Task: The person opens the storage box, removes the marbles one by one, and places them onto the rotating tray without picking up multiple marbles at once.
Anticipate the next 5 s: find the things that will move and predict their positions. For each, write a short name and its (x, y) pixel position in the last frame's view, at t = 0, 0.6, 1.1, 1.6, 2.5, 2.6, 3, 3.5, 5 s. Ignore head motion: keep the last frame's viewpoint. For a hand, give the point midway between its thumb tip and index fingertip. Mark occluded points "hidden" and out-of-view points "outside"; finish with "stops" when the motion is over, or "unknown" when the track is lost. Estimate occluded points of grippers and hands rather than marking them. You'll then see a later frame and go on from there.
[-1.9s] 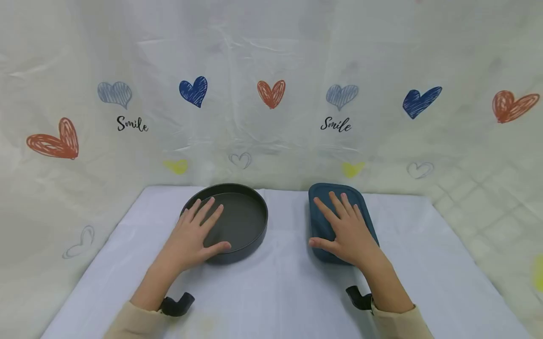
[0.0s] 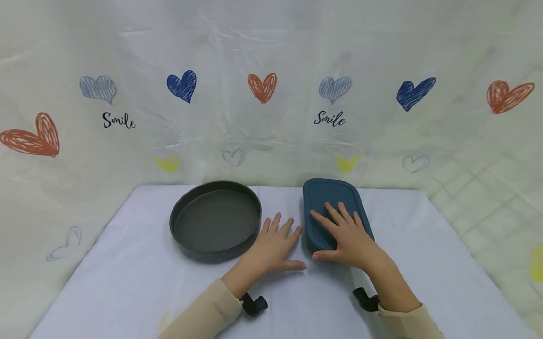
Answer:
dark teal box lid: (336, 213) (337, 213) (338, 213) (340, 212) (343, 193) (344, 192) (356, 182) (366, 185) (387, 200)
left hand: (312, 247) (315, 240) (318, 236) stops

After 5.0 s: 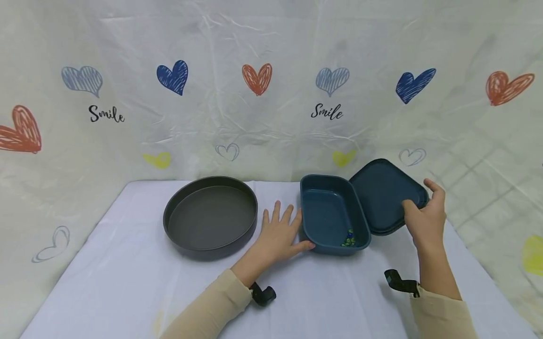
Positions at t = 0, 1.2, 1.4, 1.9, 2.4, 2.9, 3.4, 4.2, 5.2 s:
dark teal box lid: (386, 196) (376, 210) stops
right hand: (427, 190) (405, 222) (398, 217) (361, 202) (338, 212) (328, 229) (332, 235) (336, 245) (326, 219)

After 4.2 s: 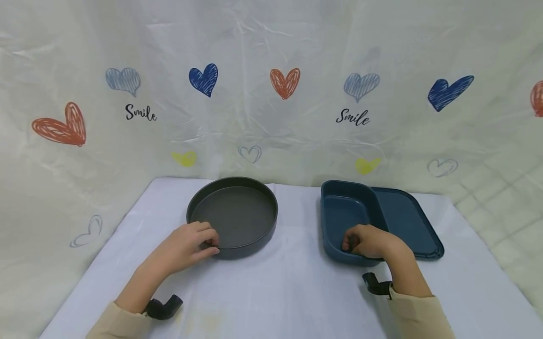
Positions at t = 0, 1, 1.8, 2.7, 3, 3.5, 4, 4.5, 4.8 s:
clear greenish marble: hidden hidden (326, 204) (270, 198) (249, 204) (228, 208) (225, 223) hidden hidden
right hand: (358, 253) (348, 226) (337, 204) (281, 203) (261, 209) (240, 212) (235, 226) (235, 236) (234, 237)

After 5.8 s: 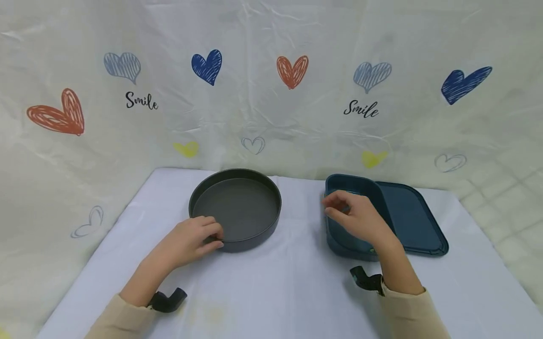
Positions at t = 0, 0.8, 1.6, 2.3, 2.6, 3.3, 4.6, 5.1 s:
blue marble: hidden hidden hidden hidden hidden hidden (300, 216) (270, 220)
right hand: (332, 208) (360, 231) (363, 238) (361, 234) (356, 225) (347, 215) (308, 219) (279, 222)

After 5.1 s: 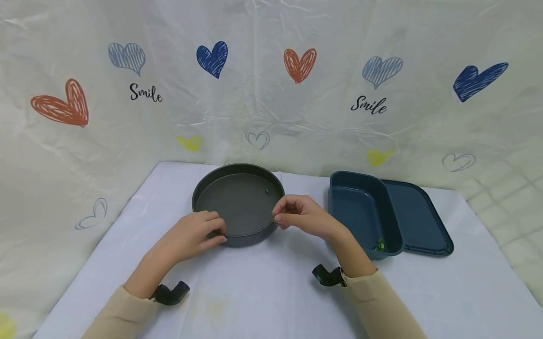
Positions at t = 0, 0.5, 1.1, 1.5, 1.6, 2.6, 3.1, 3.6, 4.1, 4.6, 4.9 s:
blue marble: (274, 217) (248, 216) (235, 224) (233, 232) (234, 232) (248, 176) stops
right hand: (283, 219) (256, 219) (245, 226) (244, 231) (245, 232) (247, 222) (313, 212) (357, 215) (362, 227) (364, 234) (367, 235)

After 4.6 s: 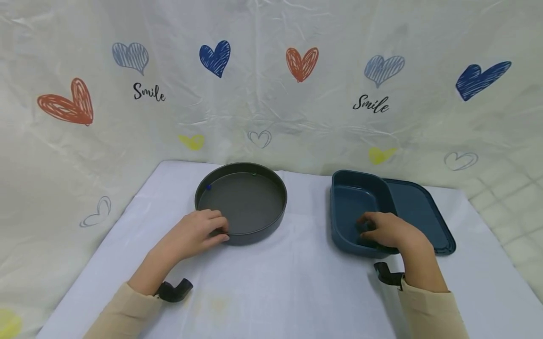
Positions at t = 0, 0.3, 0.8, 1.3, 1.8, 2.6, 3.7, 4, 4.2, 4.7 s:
green glass marble: hidden hidden hidden hidden hidden hidden (257, 207) (245, 212) (245, 214) (245, 219)
right hand: (366, 232) (369, 234) (371, 238) (373, 238) (371, 238) (352, 221) (264, 211) (253, 213) (253, 216) (252, 220)

